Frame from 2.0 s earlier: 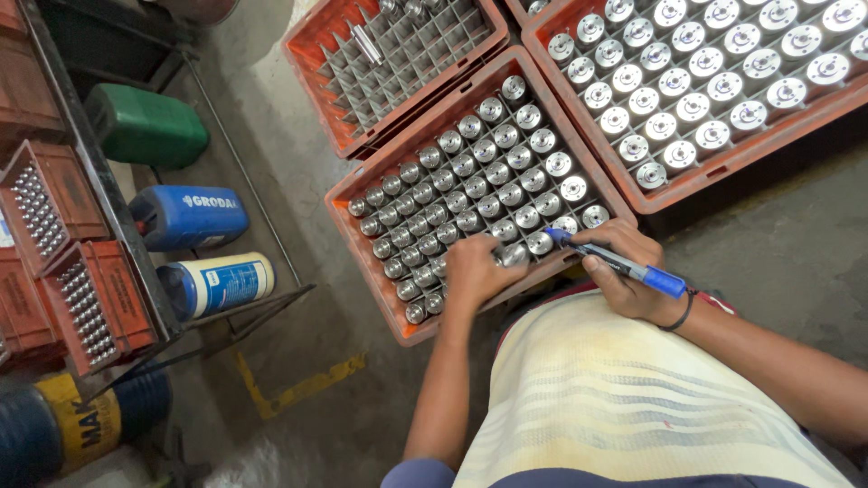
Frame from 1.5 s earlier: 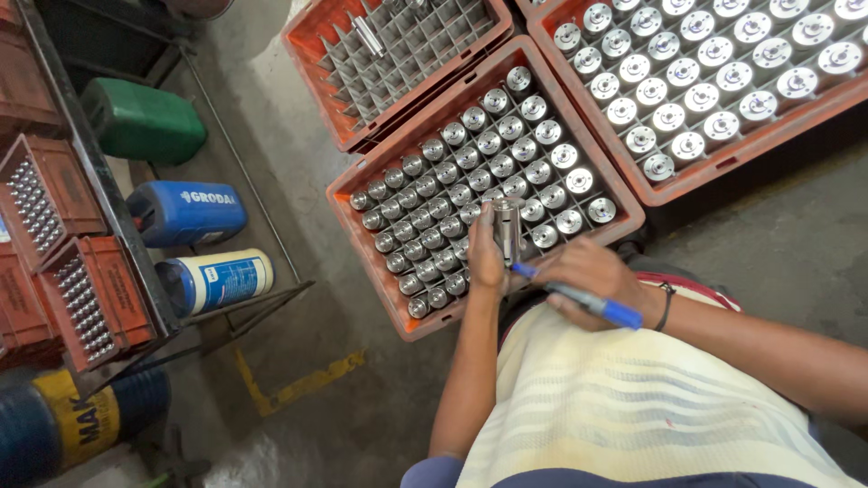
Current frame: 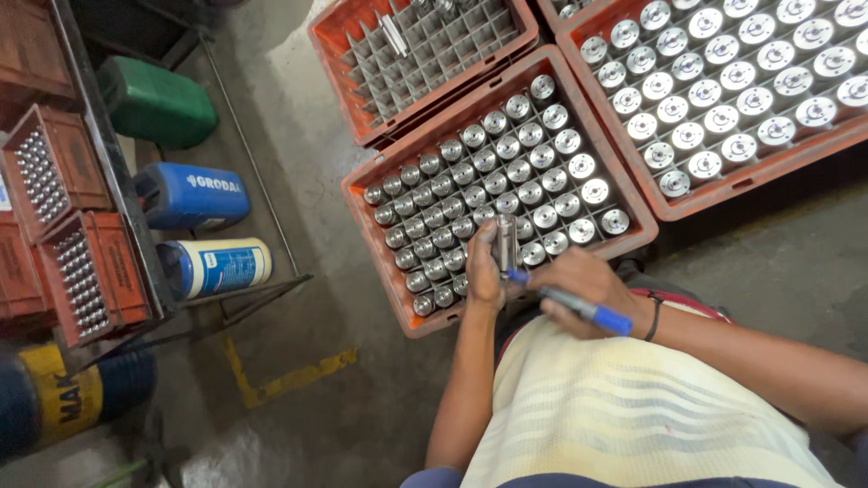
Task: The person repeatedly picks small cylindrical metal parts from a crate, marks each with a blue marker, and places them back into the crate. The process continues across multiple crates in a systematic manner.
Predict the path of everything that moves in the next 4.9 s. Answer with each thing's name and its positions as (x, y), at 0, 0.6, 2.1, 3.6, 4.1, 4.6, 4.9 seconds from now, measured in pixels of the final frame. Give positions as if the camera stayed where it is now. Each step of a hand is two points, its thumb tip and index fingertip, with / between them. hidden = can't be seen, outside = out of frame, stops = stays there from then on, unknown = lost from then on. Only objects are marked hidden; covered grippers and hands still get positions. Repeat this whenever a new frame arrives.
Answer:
blue marker pen: (572, 302) (590, 286) (556, 303) (535, 301) (570, 262) stops
shiny metal cylinder: (506, 245) (508, 262) hidden hidden (508, 263) stops
shiny metal cylinder: hidden hidden hidden (465, 268) (440, 271) (406, 202) (342, 92)
left hand: (490, 222)/(512, 222) (496, 247)/(497, 240) (480, 241)/(489, 236) (455, 253)/(458, 238) (463, 262)/(433, 255) (386, 190)/(392, 182) (386, 190)/(389, 181)
right hand: (547, 301)/(536, 284) (559, 287)/(551, 268) (532, 302)/(522, 286) (514, 308)/(505, 295) (544, 260)/(536, 244) (546, 258)/(541, 241) (547, 255)/(542, 239)

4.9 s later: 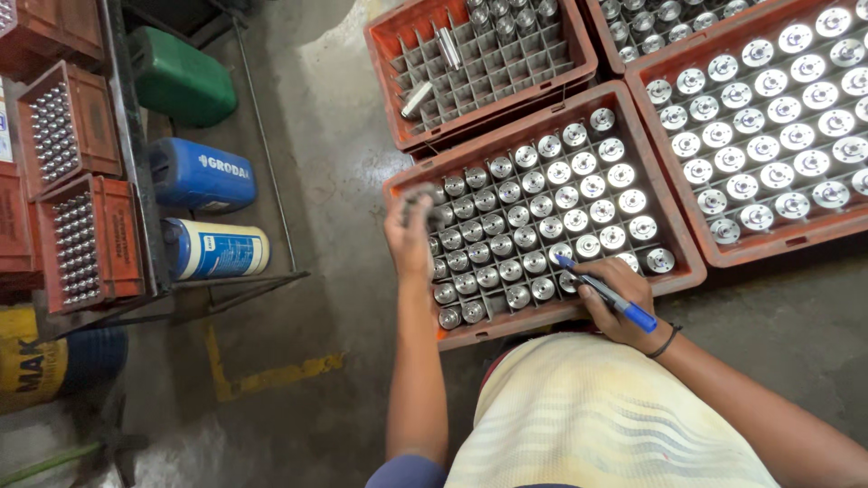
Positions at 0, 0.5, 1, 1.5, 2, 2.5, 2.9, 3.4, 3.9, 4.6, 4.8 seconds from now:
blue marker pen: (606, 291) (616, 286) (623, 282) (620, 278) (604, 294) (560, 327) (568, 322) (588, 308) (591, 306) (571, 327) (556, 332)
shiny metal cylinder: (472, 310) (472, 310) (472, 310) (447, 305) (480, 278) (495, 283) (494, 291) (493, 306) stops
shiny metal cylinder: (449, 317) (449, 317) (449, 317) (449, 317) (449, 317) (449, 317) (449, 317) (453, 314) (456, 312) (481, 287) (483, 288)
left hand: (426, 198)/(430, 188) (458, 313)/(457, 292) (474, 323)/(463, 297) (451, 309)/(440, 288) (467, 268)/(471, 256) (484, 262)/(484, 249) (490, 268)/(488, 254) (503, 310)/(499, 289) (454, 315)/(450, 302) (462, 269)/(478, 258) (458, 269)/(481, 262)
right hand: (582, 285)/(579, 268) (593, 277)/(588, 265) (597, 273)/(593, 264) (596, 270)/(591, 258) (579, 289)/(571, 276) (536, 328)/(528, 315) (540, 328)/(531, 316) (561, 306)/(553, 288) (564, 303)/(556, 287) (546, 327)/(537, 310) (532, 329)/(523, 313)

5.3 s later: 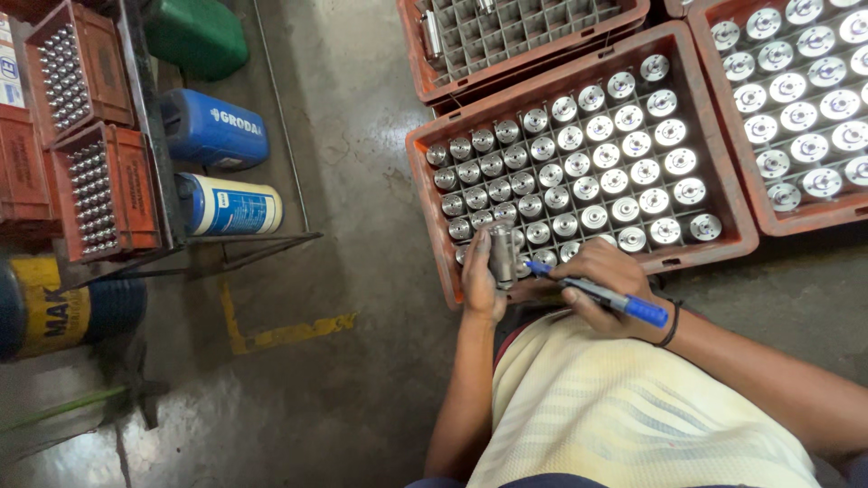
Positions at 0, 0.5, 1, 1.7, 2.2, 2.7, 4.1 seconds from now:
blue marker pen: (597, 291) (636, 272) (622, 265) (611, 274) (573, 292) (571, 306) (564, 305)
shiny metal cylinder: (502, 255) outside stops
shiny metal cylinder: (467, 254) (467, 254) (467, 254) (504, 244) (509, 239) (493, 252) (465, 252)
shiny metal cylinder: (489, 245) (489, 245) (489, 245) hidden hidden hidden (506, 233)
left hand: (484, 238)/(500, 226) (419, 179)/(426, 173) (472, 238)/(451, 222) (485, 230)/(499, 220) (489, 228)/(504, 215) (482, 230)/(493, 220) (485, 213)/(505, 206)
right hand: (567, 289)/(559, 274) (604, 265)/(600, 250) (594, 261)/(586, 246) (581, 272)/(576, 255) (544, 291)/(533, 279) (547, 299)/(538, 284) (543, 291)/(535, 275)

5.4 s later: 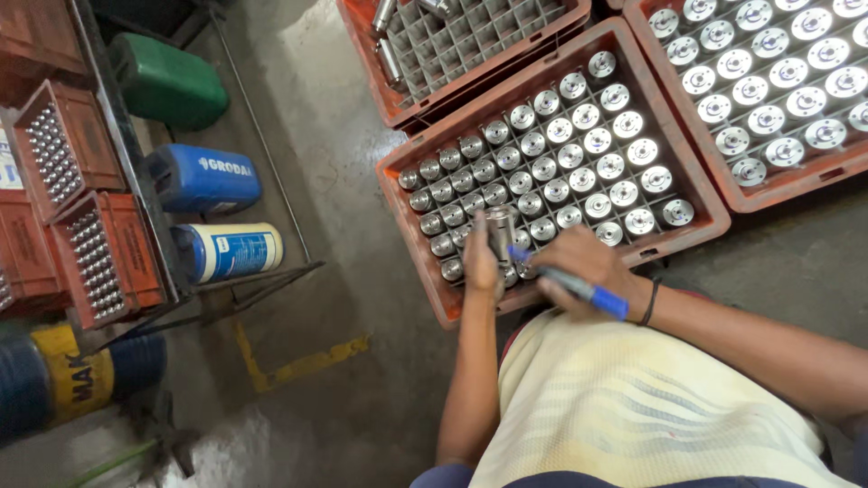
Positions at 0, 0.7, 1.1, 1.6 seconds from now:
blue marker pen: (570, 282) (590, 270) (603, 261) (589, 289)
shiny metal cylinder: (499, 236) (472, 227) (473, 240) (473, 259)
shiny metal cylinder: hidden (496, 249) (499, 219) (522, 226)
left hand: (475, 208)/(501, 209) (484, 230)/(471, 214) (511, 221)/(487, 207) (501, 202)/(524, 198)
right hand: (545, 283)/(536, 265) (562, 270)/(556, 253) (578, 259)/(571, 241) (566, 280)/(559, 263)

